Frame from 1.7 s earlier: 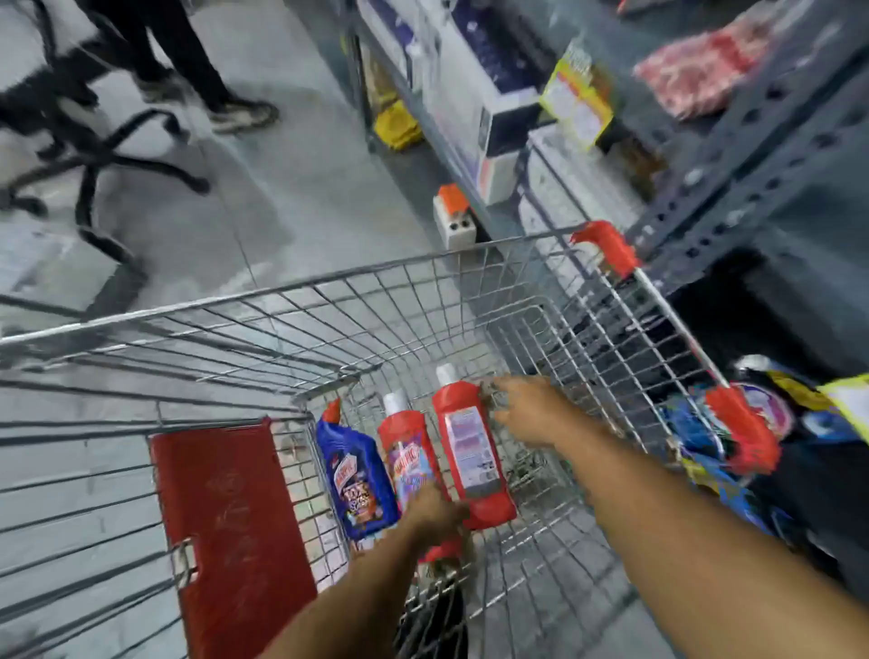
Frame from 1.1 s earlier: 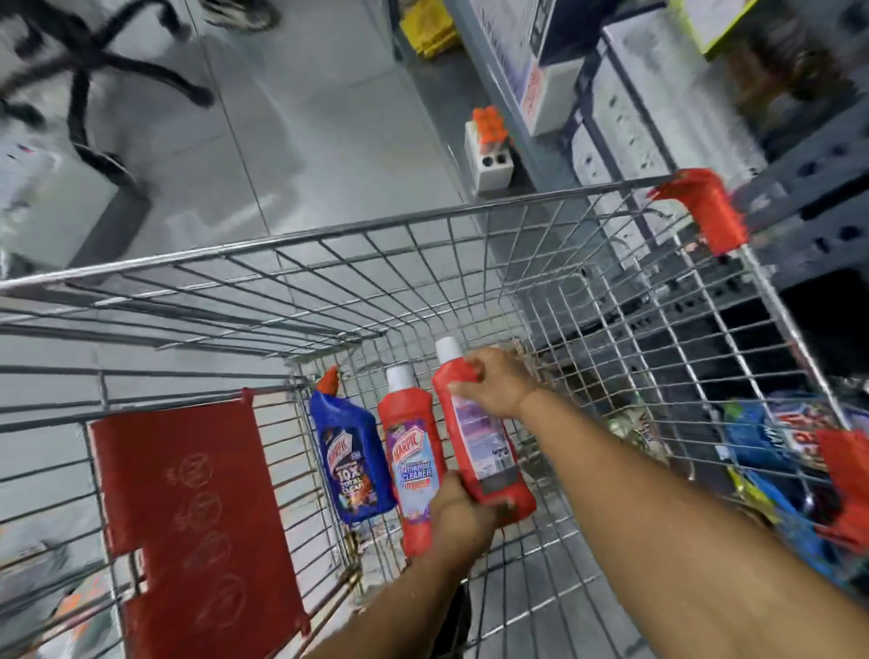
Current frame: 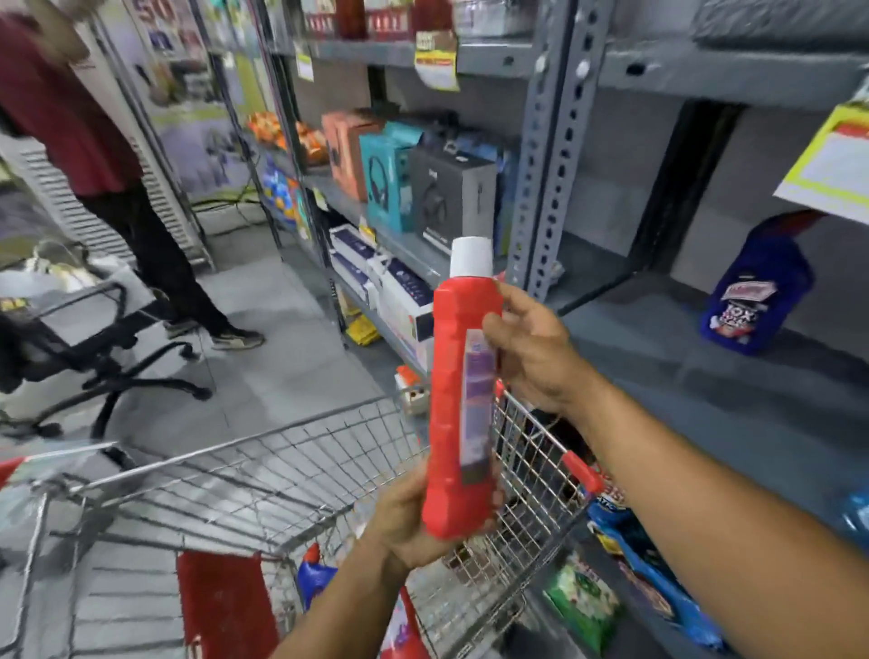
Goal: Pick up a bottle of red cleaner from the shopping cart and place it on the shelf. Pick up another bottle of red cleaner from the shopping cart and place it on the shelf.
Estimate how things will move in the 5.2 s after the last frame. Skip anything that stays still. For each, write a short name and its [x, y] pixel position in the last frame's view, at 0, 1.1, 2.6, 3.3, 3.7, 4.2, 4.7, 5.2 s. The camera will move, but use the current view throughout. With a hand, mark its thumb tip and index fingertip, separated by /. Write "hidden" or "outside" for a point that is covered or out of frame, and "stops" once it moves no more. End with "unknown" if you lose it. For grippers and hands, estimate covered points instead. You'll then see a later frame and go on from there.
red Harpic cleaner bottle with white cap: [401, 629] [401, 629] [401, 629] [405, 594] [429, 459] [699, 504] outside outside
left hand: [466, 461]/[504, 450] outside [385, 611]/[371, 609] [423, 654]/[404, 635] [432, 549]/[414, 514] outside/[678, 577] outside outside

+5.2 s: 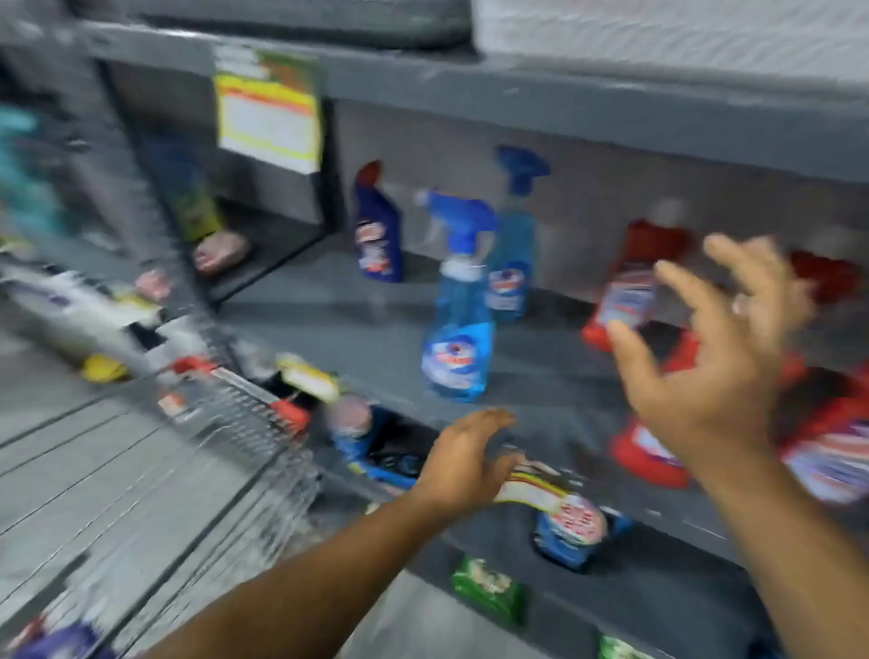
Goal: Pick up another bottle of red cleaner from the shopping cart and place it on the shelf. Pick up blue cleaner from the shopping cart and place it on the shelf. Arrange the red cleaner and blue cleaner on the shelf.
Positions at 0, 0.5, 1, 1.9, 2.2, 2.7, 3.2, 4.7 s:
blue Harpic cleaner bottle with orange cap: [61, 644] [61, 644] [61, 644] [13, 486] [117, 358] [343, 320] stops
left hand: [514, 457]/[507, 423] outside outside [28, 563]/[25, 533] [113, 448]/[117, 414] [327, 373]/[328, 351] [348, 444]/[348, 436] [682, 525]/[711, 454]
right hand: [621, 319]/[657, 268] [10, 552]/outside outside/[24, 649] outside [85, 334]/[97, 297] [324, 304]/[337, 267] [481, 442]/[487, 420] [775, 533]/[814, 482]

